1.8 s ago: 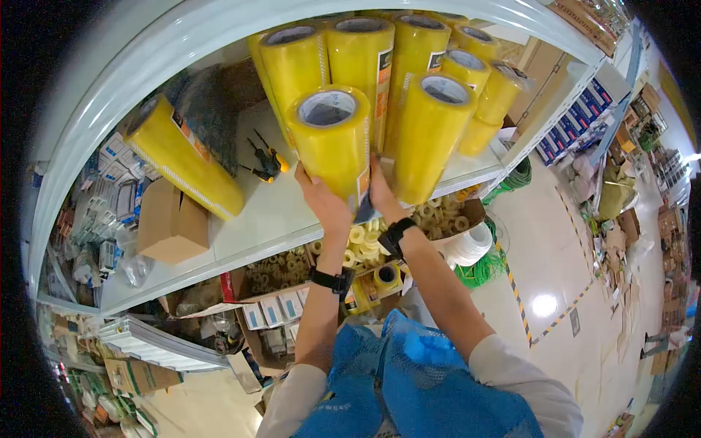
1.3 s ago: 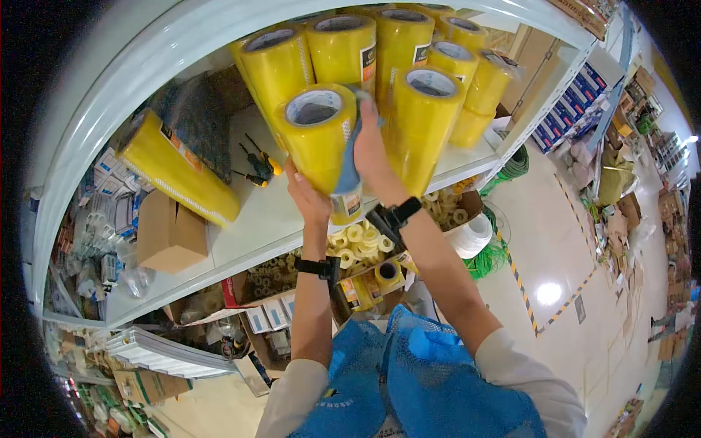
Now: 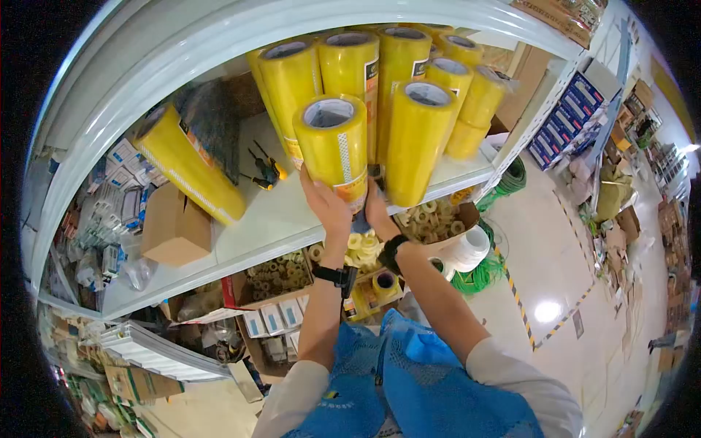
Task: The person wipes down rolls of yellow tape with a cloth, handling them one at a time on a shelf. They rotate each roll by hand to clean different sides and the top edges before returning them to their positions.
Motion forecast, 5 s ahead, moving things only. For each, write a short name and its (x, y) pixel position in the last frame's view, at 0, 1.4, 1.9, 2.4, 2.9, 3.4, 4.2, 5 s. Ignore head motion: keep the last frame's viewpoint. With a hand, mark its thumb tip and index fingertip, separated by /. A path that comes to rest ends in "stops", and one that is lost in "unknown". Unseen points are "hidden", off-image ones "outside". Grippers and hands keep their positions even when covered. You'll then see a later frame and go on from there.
blue cloth: (361, 219) (362, 218) (362, 185) (356, 100) (364, 197) (360, 216) (371, 191) (367, 149)
left hand: (313, 176)/(306, 160) (316, 180)/(308, 162) (315, 181)/(309, 161) (312, 181)/(310, 161) (311, 180)/(310, 161) (313, 181)/(309, 160) (319, 185)/(312, 173) (314, 166)/(315, 149)
right hand: (370, 174)/(365, 163) (363, 185)/(360, 176) (371, 133)/(360, 128) (370, 73)/(337, 81) (371, 138)/(355, 138) (370, 176)/(362, 171) (367, 201)/(370, 177) (358, 149)/(358, 121)

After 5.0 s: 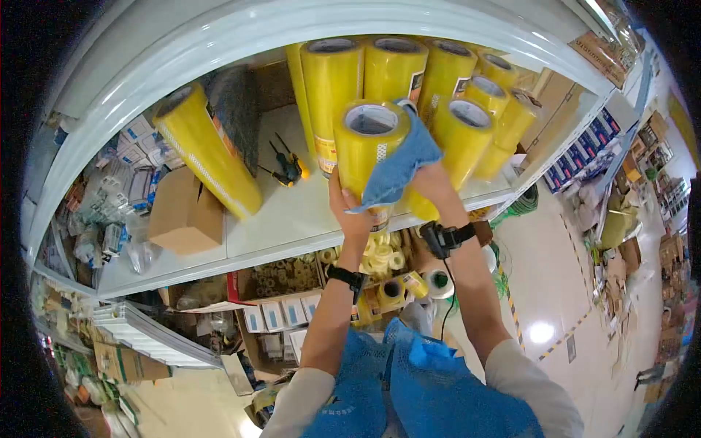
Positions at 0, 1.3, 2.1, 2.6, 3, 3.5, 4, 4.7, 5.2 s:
blue cloth: (401, 162) (403, 122) (390, 214) (386, 211) (388, 117) (382, 222) (511, 157) (479, 162) (478, 182)
long yellow tape roll: (366, 155) (362, 160) (364, 160) (362, 157) (353, 164) (357, 164) (361, 160) (384, 167) (384, 167)
left hand: (344, 173)/(344, 154) (337, 187)/(340, 165) (332, 183)/(336, 164) (383, 201)/(331, 167) (369, 211)/(340, 171) (371, 214)/(333, 171) (368, 208)/(336, 178) (368, 200)/(370, 180) (261, 343)/(258, 341)
right hand: (392, 161)/(395, 132) (414, 121)/(402, 122) (391, 195)/(391, 191) (402, 174)/(378, 172) (398, 103)/(370, 104) (387, 207)/(388, 201) (523, 161)/(524, 149) (480, 150)/(467, 144) (476, 171)/(463, 171)

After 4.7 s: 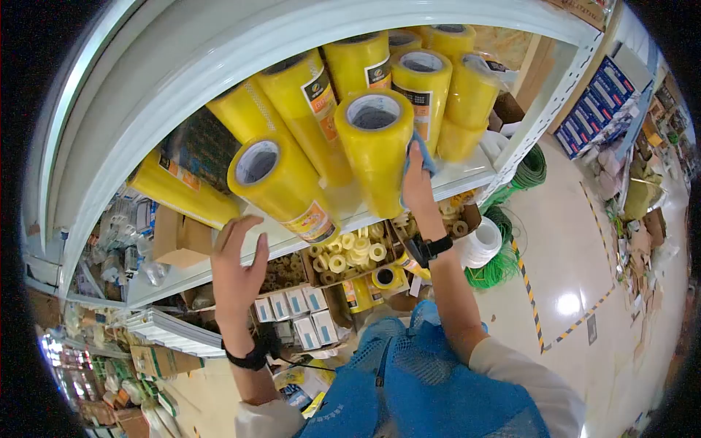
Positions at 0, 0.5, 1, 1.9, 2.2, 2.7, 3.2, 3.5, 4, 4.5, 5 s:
blue cloth: (421, 155) (429, 174) (436, 173) (420, 161) (424, 167) (409, 149) (408, 114) (397, 159) (403, 170) (408, 136) (412, 118)
long yellow tape roll: (377, 149) (377, 149) (377, 149) (386, 157) (385, 160) (374, 157) (366, 157) (371, 157) (385, 165) (378, 160) (380, 159)
left hand: (258, 236)/(256, 219) (235, 339)/(232, 337) (399, 126)/(394, 106) (419, 125)/(389, 111) (413, 115)/(389, 120) (395, 116)/(378, 125) (377, 120)/(366, 125) (387, 123)/(374, 125) (415, 112)/(387, 108) (397, 109)/(381, 116) (387, 115)/(378, 124)
right hand: (413, 143)/(409, 135) (422, 165)/(413, 164) (430, 160)/(413, 164) (408, 158)/(394, 149) (417, 163)/(402, 160) (394, 161)/(384, 152) (398, 106)/(381, 100) (383, 155)/(372, 158) (394, 170)/(389, 191) (396, 132)/(386, 123) (399, 133)/(389, 120)

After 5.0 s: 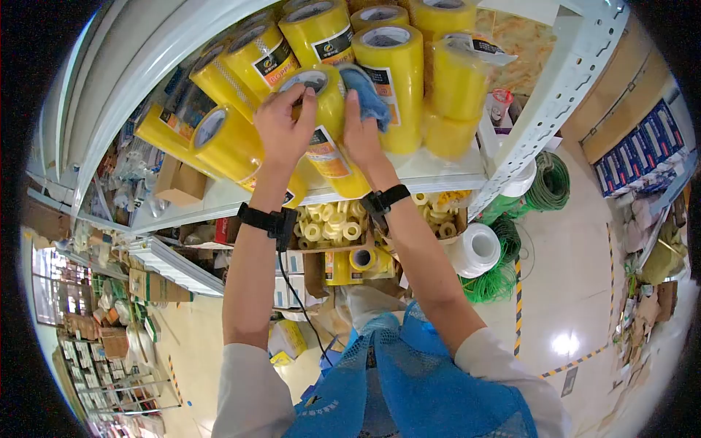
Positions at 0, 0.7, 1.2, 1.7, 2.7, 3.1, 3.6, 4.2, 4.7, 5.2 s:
blue cloth: (367, 96) (381, 150) (382, 156) (348, 76) (382, 157) (386, 161) (357, 93) (380, 136) (385, 150) (384, 150)
long yellow tape roll: (326, 136) (336, 142) (330, 140) (329, 161) (337, 153) (330, 137) (324, 141) (335, 133) (341, 140) (335, 140)
left hand: (309, 92)/(305, 100) (347, 90)/(325, 92) (316, 96)/(312, 99) (313, 104)/(310, 100) (340, 97)/(321, 90) (335, 94)/(312, 99) (309, 97)/(309, 101) (310, 96)/(310, 100) (345, 87)/(326, 89) (334, 85)/(319, 89)
right hand: (343, 111)/(344, 97) (370, 148)/(368, 168) (368, 155)/(368, 150) (320, 84)/(314, 76) (370, 158)/(364, 162) (368, 162)/(364, 159) (325, 100)/(333, 81) (359, 130)/(358, 128) (371, 157)/(373, 143) (369, 146)/(368, 159)

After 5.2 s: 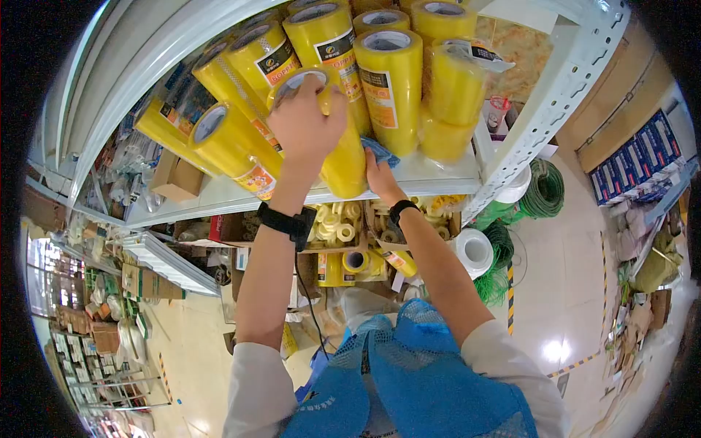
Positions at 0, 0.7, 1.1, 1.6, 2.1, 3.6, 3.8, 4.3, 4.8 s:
blue cloth: (380, 152) (364, 125) (361, 100) (382, 158) (382, 157) (379, 155) (379, 154) (372, 151) (372, 115)
left hand: (334, 86)/(320, 90) (317, 95)/(314, 100) (315, 95)/(314, 95) (300, 110)/(302, 108) (345, 98)/(325, 92) (325, 102)/(317, 91) (340, 96)/(324, 94) (327, 102)/(318, 99) (308, 105)/(305, 107)
right hand: (365, 148)/(364, 161) (349, 120)/(345, 112) (332, 110)/(333, 87) (363, 158)/(363, 150) (367, 155)/(365, 152) (368, 151)/(363, 157) (368, 151)/(362, 164) (357, 143)/(354, 142) (344, 113)/(350, 101)

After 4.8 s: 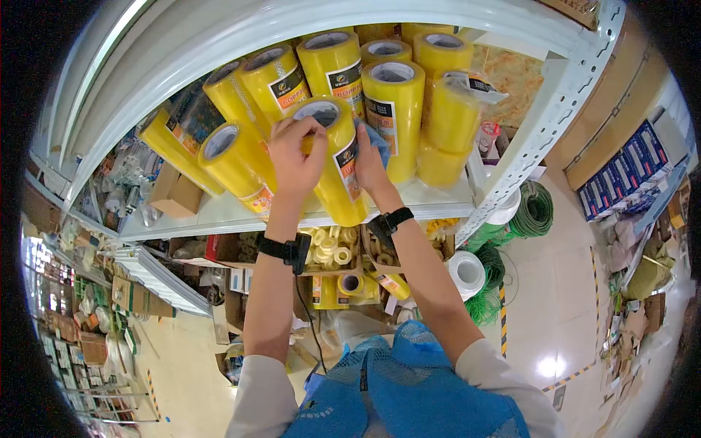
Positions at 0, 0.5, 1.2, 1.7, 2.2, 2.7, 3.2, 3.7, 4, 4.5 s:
blue cloth: (376, 142) (380, 181) (380, 144) (383, 183) (365, 102) (380, 183) (376, 143) (378, 185) (371, 177) (378, 165)
long yellow tape roll: (334, 160) (342, 165) (333, 161) (335, 169) (331, 166) (324, 175) (327, 168) (331, 173) (328, 169) (327, 168)
left hand: (323, 132)/(319, 133) (354, 122)/(335, 120) (334, 132)/(316, 130) (343, 119)/(331, 124) (321, 129)/(320, 131) (330, 136)/(328, 124) (307, 122)/(306, 124) (346, 121)/(331, 119) (331, 116)/(319, 125) (349, 128)/(331, 125)
right hand: (350, 140)/(354, 128) (368, 179)/(364, 184) (356, 135)/(354, 126) (369, 175)/(365, 177) (355, 123)/(359, 92) (367, 181)/(369, 177) (354, 128)/(354, 126) (366, 183)/(362, 181) (359, 167)/(355, 167) (354, 166)/(356, 148)

